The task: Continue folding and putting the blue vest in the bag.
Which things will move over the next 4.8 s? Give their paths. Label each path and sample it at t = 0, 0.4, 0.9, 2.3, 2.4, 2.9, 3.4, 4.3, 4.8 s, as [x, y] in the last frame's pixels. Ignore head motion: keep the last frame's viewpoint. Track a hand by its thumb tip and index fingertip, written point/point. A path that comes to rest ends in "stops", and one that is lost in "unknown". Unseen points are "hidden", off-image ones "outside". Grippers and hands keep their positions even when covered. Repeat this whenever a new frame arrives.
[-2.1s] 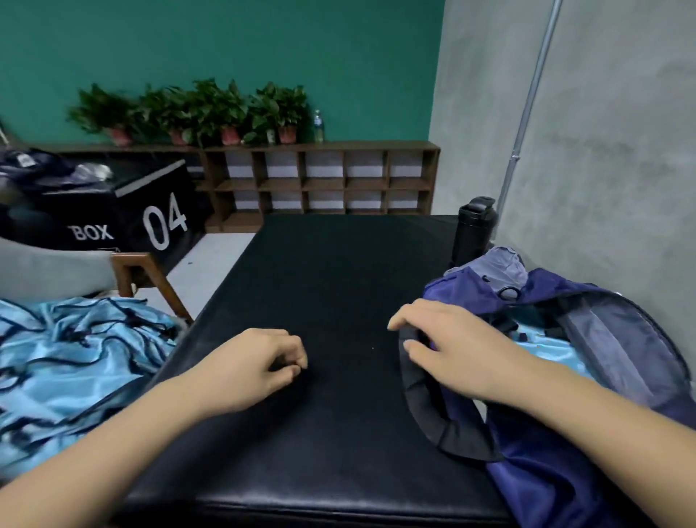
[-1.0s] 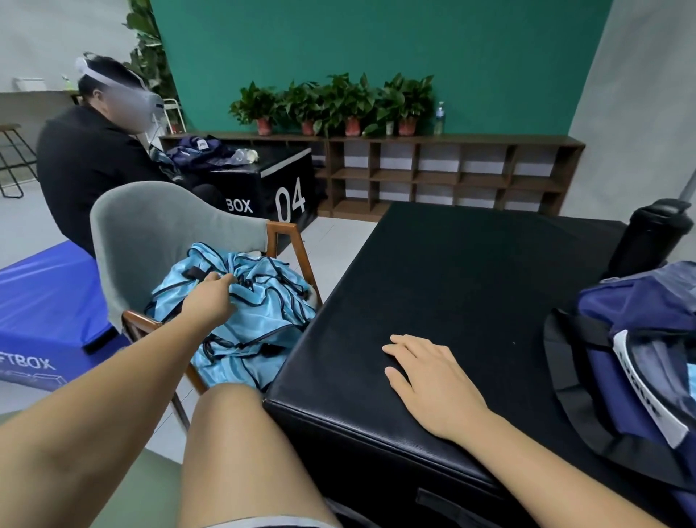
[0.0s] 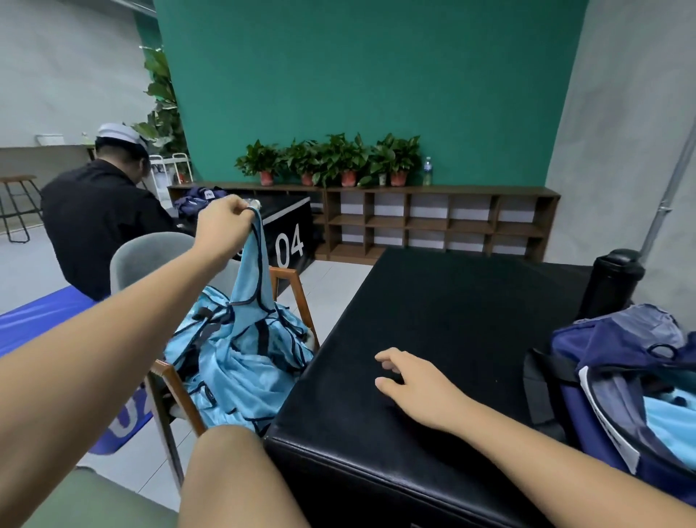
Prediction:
light blue vest with black trim: [250, 310] [288, 276] [344, 273] [475, 429] [469, 425] [474, 426] [482, 424] [494, 425] [487, 381]
left hand: [246, 215]/[250, 221] [286, 122]/[295, 127] [380, 86]/[390, 84] [369, 339]/[374, 332] [375, 327]/[382, 324] [453, 300]/[463, 297] [461, 310]/[471, 304] [372, 367]/[366, 365] [363, 245]/[361, 243]
right hand: [379, 378]/[376, 358] [357, 311]/[368, 281] [378, 251]/[365, 245] [560, 399]/[537, 402] [535, 381]/[517, 385] [469, 273]/[449, 332] [479, 298]/[467, 305] [607, 314]/[592, 325] [646, 205]/[622, 207]

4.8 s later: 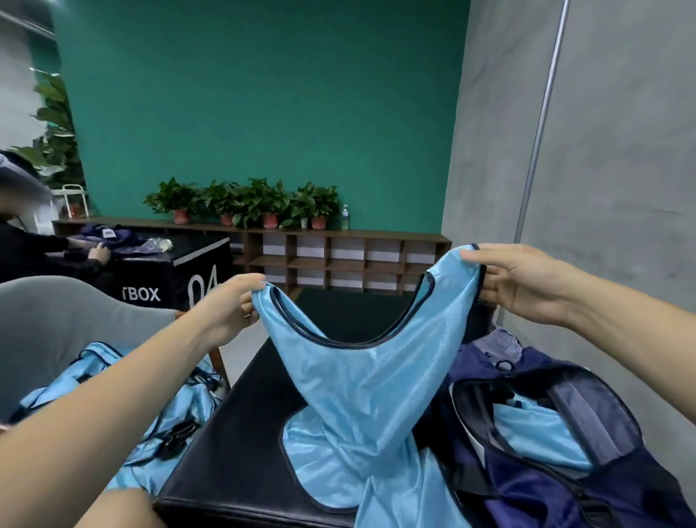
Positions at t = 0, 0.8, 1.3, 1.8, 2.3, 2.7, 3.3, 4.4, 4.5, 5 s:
light blue vest with black trim: [370, 403] [320, 306] [320, 287] [329, 292] [333, 291] [327, 271] [325, 351] [320, 404] [324, 401] [322, 409]
left hand: [267, 288]/[265, 286] [150, 22]/[146, 1] outside outside outside outside [212, 114]/[197, 127] [277, 282]/[269, 287] [281, 277]/[273, 283] [284, 294]/[278, 295]
right hand: [462, 259]/[451, 259] [506, 65]/[497, 50] [552, 28]/[524, 20] [553, 23]/[535, 32] [558, 7]/[568, 11] outside [462, 145]/[471, 144] [396, 299]/[402, 304] [397, 295]/[402, 300] [393, 311]/[396, 312]

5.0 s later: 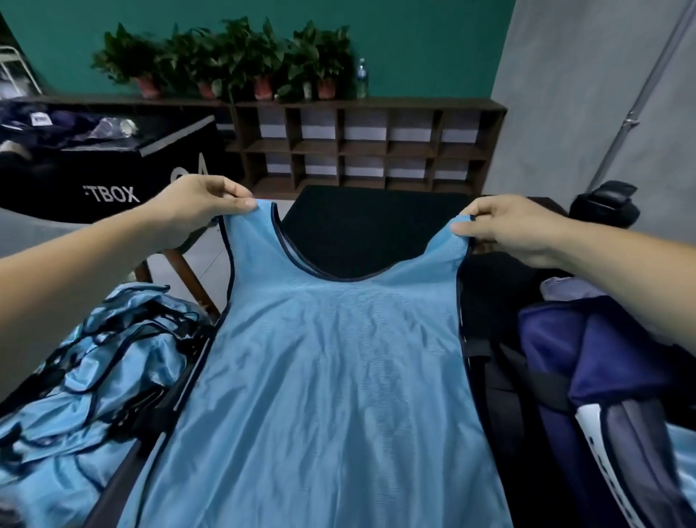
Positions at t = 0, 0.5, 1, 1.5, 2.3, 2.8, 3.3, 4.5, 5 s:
light blue vest with black trim: [332, 392] [329, 492] outside outside outside [327, 473] [336, 423] [334, 377] [328, 368]
left hand: [258, 205]/[250, 204] [196, 267]/[195, 269] [93, 506]/[99, 499] outside [174, 435]/[140, 425] [217, 368]/[192, 373] [289, 293]/[276, 297] outside/[407, 486] [311, 456]/[313, 447]
right hand: [451, 230]/[456, 231] [480, 300]/[473, 299] outside outside outside outside outside [468, 487]/[473, 476] [458, 425]/[461, 420]

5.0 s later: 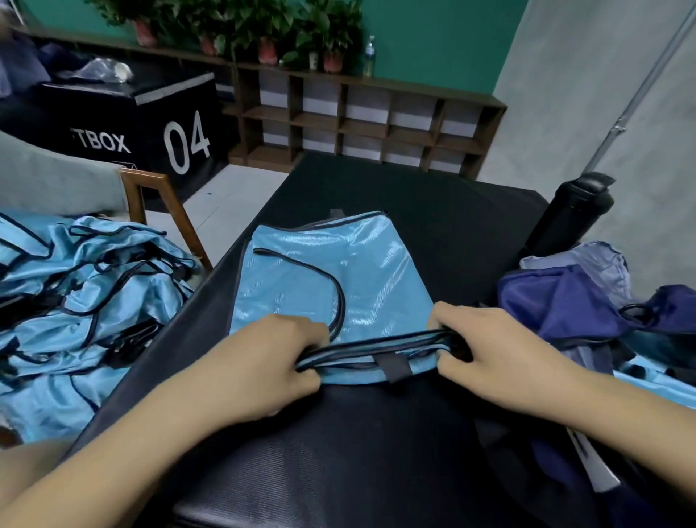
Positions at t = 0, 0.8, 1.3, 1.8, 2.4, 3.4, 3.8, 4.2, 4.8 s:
light blue vest with black trim: [332, 299] [344, 373] [344, 347] [342, 342] [346, 342] [307, 328] [309, 325] [345, 328] [351, 334]
left hand: [311, 372]/[313, 364] [294, 318]/[286, 325] [287, 287]/[281, 285] [284, 271]/[283, 263] [327, 322]/[322, 281] [229, 286]/[231, 287] [249, 278]/[243, 256] [350, 285]/[343, 248] [361, 305]/[363, 279]
right hand: [441, 355]/[445, 349] [425, 312]/[420, 301] [406, 286]/[413, 264] [400, 292]/[396, 276] [372, 324]/[372, 280] [386, 310]/[379, 278] [381, 320]/[375, 282] [380, 319]/[376, 281] [396, 308]/[380, 286]

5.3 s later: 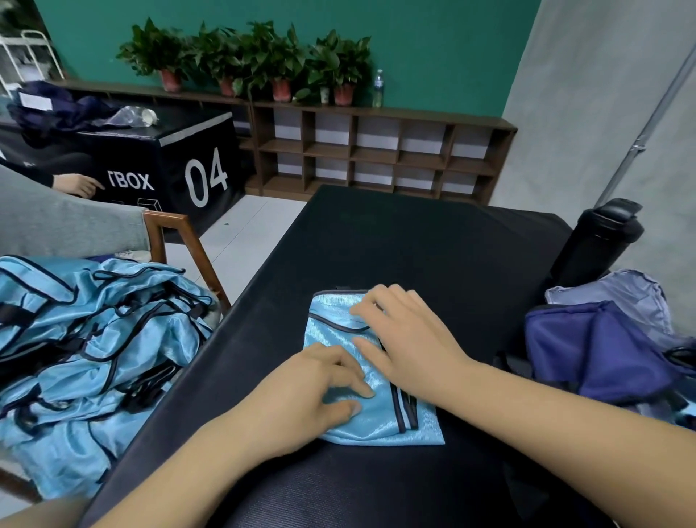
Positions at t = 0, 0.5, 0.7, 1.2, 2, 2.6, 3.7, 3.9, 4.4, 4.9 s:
left hand: [362, 406]/[374, 392] [360, 404]/[373, 390] [353, 382]/[361, 375] [310, 321]/[313, 310] [305, 301]/[313, 299] [286, 315]/[306, 285] [360, 419]/[351, 416] [360, 384]/[346, 367] [323, 338]/[314, 328] [318, 342]/[298, 356]
right hand: [360, 338]/[360, 320] [357, 294]/[370, 308] [358, 282]/[369, 296] [336, 308]/[333, 293] [355, 314]/[354, 294] [371, 312]/[359, 303] [397, 420]/[395, 416] [394, 371]/[399, 381] [379, 333]/[392, 344] [367, 331]/[354, 330]

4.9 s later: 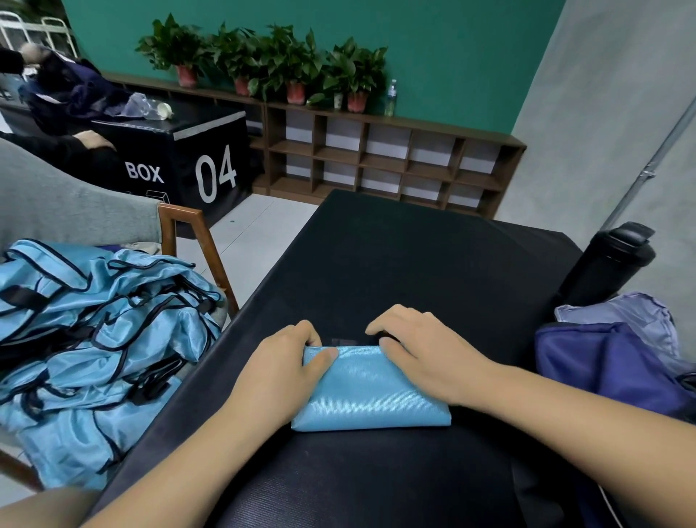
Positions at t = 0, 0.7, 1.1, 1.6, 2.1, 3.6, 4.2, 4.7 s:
light blue vest with black trim: [370, 389] [380, 410] [437, 368] outside outside outside outside outside
purple duffel bag: [620, 397] [620, 397] [620, 397] [620, 397] [620, 397] outside hidden hidden
left hand: [332, 345]/[313, 357] [341, 341]/[323, 359] [336, 330]/[328, 355] [452, 368]/[446, 383] [689, 498]/outside outside outside outside
right hand: [382, 338]/[369, 335] [360, 399]/[374, 384] [425, 361]/[425, 350] outside outside outside outside outside

